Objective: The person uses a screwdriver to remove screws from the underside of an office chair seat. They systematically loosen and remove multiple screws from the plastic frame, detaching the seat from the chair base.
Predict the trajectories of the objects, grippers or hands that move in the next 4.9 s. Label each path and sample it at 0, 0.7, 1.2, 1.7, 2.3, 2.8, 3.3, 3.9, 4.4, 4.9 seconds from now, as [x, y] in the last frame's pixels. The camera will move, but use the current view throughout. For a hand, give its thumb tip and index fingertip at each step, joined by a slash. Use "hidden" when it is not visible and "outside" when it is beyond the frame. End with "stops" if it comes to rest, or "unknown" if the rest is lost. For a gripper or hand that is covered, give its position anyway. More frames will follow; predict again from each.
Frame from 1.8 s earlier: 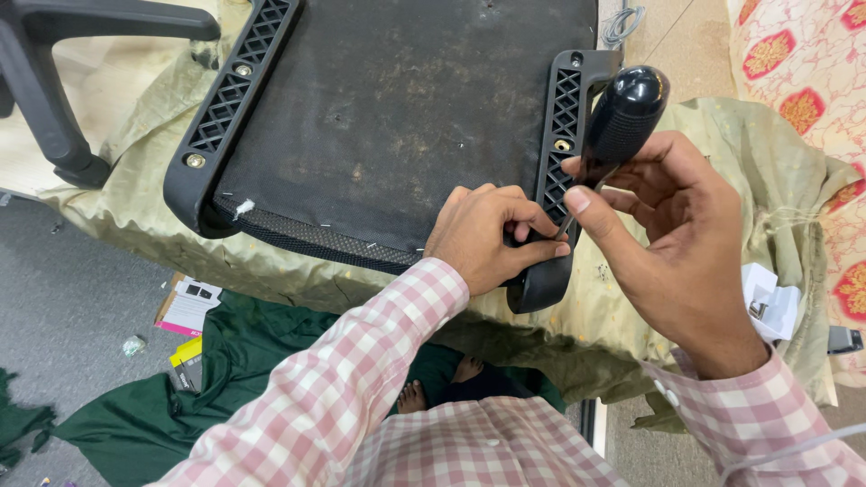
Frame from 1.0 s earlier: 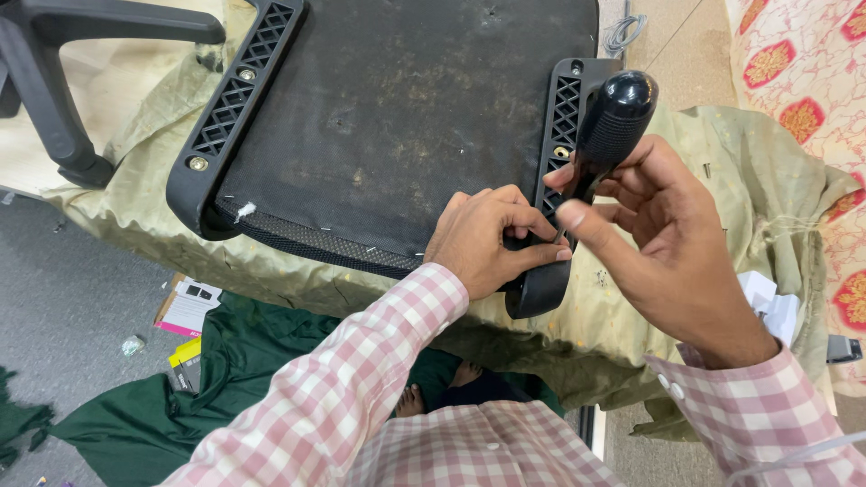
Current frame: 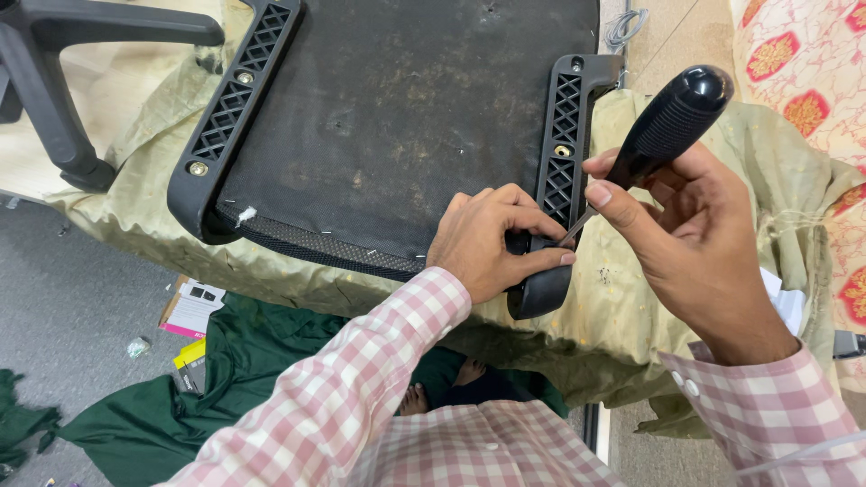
black-handled screwdriver: [647, 146] [626, 153] [656, 159] [618, 138] [616, 135] [641, 141] [647, 153] [646, 148] [639, 142] [635, 138]
right hand: [599, 197]/[608, 167] [584, 203]/[591, 168] [587, 191]/[595, 177] [592, 196]/[581, 163] [595, 196]/[588, 159] [604, 189]/[606, 151] [596, 199]/[621, 152] [590, 191]/[604, 159] [589, 191]/[610, 164] [600, 178]/[589, 139]

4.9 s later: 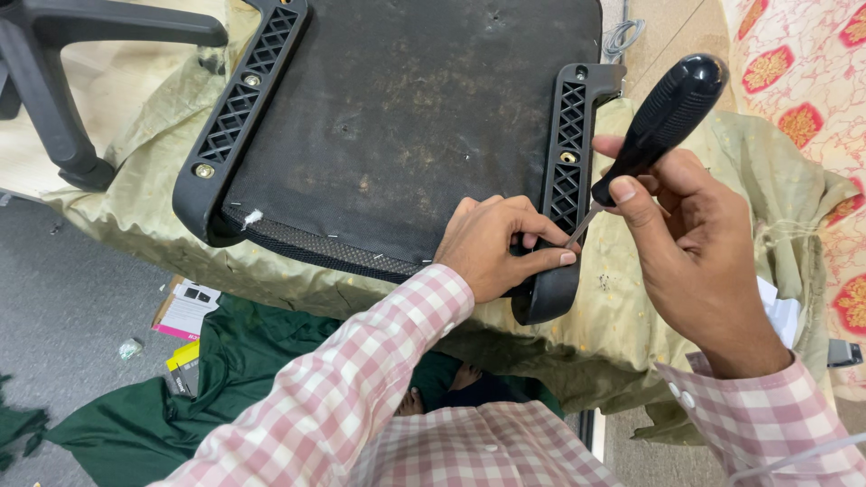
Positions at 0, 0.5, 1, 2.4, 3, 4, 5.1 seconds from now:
black-handled screwdriver: [647, 142] [647, 146] [661, 174] [660, 167] [675, 149] [663, 143] [675, 157]
left hand: [575, 261]/[565, 253] [577, 269]/[558, 256] [578, 273]/[556, 262] [577, 269]/[558, 259] [575, 271]/[559, 254] [573, 272]/[557, 254] [578, 283]/[561, 247]
right hand: [610, 182]/[599, 142] [602, 196]/[604, 164] [584, 197]/[600, 185] [591, 189]/[616, 163] [625, 175]/[653, 134] [637, 183]/[655, 141] [635, 173]/[678, 107]

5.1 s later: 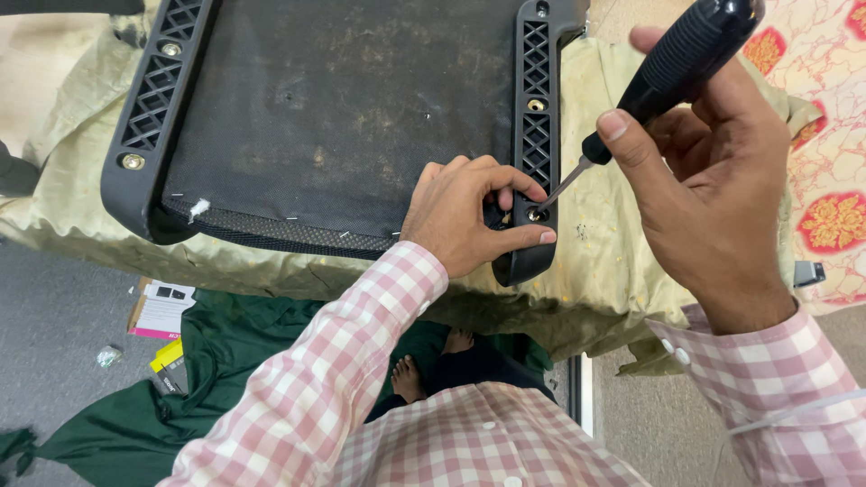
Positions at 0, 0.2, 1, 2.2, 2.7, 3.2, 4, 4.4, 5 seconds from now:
black-handled screwdriver: [647, 97] [646, 102] [690, 122] [705, 150] [735, 168] [677, 119] [627, 97] [652, 102] [678, 111]
left hand: [555, 244]/[535, 208] [554, 241]/[535, 204] [551, 238]/[528, 205] [554, 235]/[528, 208] [554, 234]/[530, 212] [548, 220]/[541, 204] [564, 266]/[520, 135] [562, 262]/[504, 130] [522, 204]/[488, 179]
right hand: [605, 120]/[646, 39] [637, 117]/[684, 36] [659, 119]/[717, 69] [698, 140]/[741, 104] [726, 156]/[790, 115] [625, 133]/[707, 47] [586, 125]/[630, 61] [606, 116]/[667, 44] [633, 113]/[684, 51]

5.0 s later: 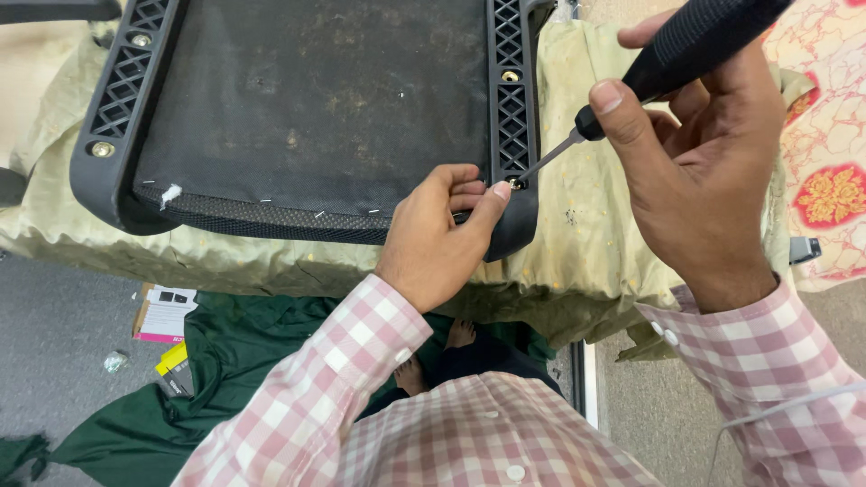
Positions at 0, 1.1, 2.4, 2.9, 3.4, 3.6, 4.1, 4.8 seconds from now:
black-handled screwdriver: [641, 81] [621, 74] [680, 162] [584, 250] stops
left hand: [500, 189]/[468, 167] [497, 156]/[514, 192] [483, 159]/[499, 189] [482, 154]/[503, 181] [500, 176]/[516, 195] [489, 172]/[510, 188] [514, 197]/[490, 184] [542, 188]/[516, 176]
right hand: [597, 87]/[643, 19] [610, 111]/[652, 11] [667, 94]/[669, 89] [551, 198]/[563, 217] [547, 192]/[560, 217] [543, 199]/[557, 220] [539, 203]/[552, 210] [532, 214]/[533, 215]

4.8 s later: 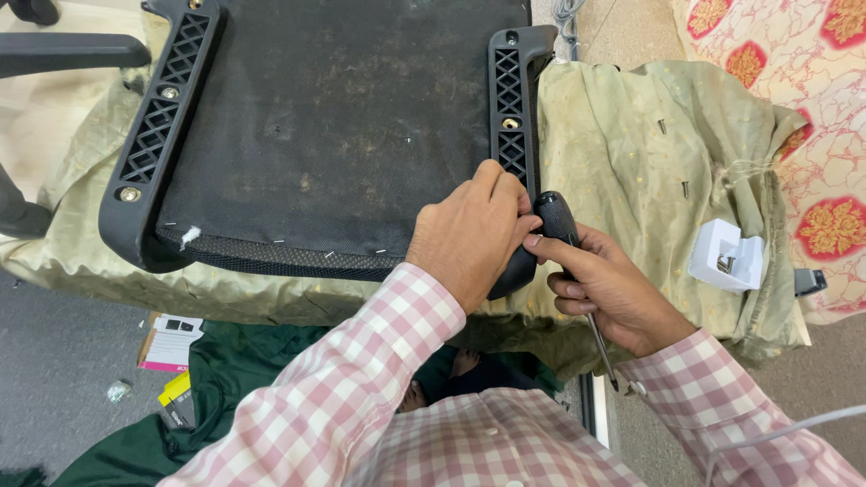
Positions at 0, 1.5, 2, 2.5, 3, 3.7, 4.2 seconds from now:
black-handled screwdriver: [575, 277] [422, 96] [467, 62] outside outside outside outside
left hand: [540, 218]/[515, 206] [184, 179]/[178, 177] [185, 34]/[187, 31] [342, 131]/[328, 80] [520, 51]/[519, 13] [529, 41]/[524, 24] [538, 51]/[521, 23]
right hand: [532, 242]/[533, 242] [401, 106]/[410, 73] [452, 64]/[474, 35] outside outside outside outside

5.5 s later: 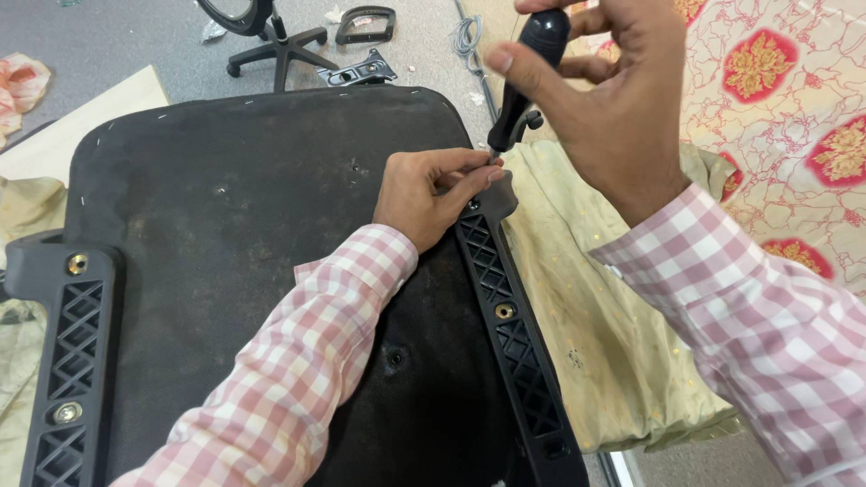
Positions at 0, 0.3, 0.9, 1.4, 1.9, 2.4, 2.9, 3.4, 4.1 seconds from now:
black-handled screwdriver: [517, 97] [508, 98] [503, 107] [505, 119] [502, 108] [484, 123] [505, 119] [501, 107] [508, 119]
left hand: [492, 174]/[492, 155] [495, 178]/[487, 169] [453, 237]/[438, 195] [485, 166]/[472, 159] [493, 163]/[471, 176] [497, 167]/[465, 174] [499, 160]/[467, 168] [495, 153]/[460, 170] [508, 170]/[466, 172]
right hand: [495, 49]/[519, 8] [525, 63]/[510, 21] outside/[524, 61] [470, 70]/[524, 39] [508, 74]/[528, 56] [499, 90]/[527, 54] [522, 75]/[551, 57] [532, 67]/[550, 44] [517, 76]/[540, 71]

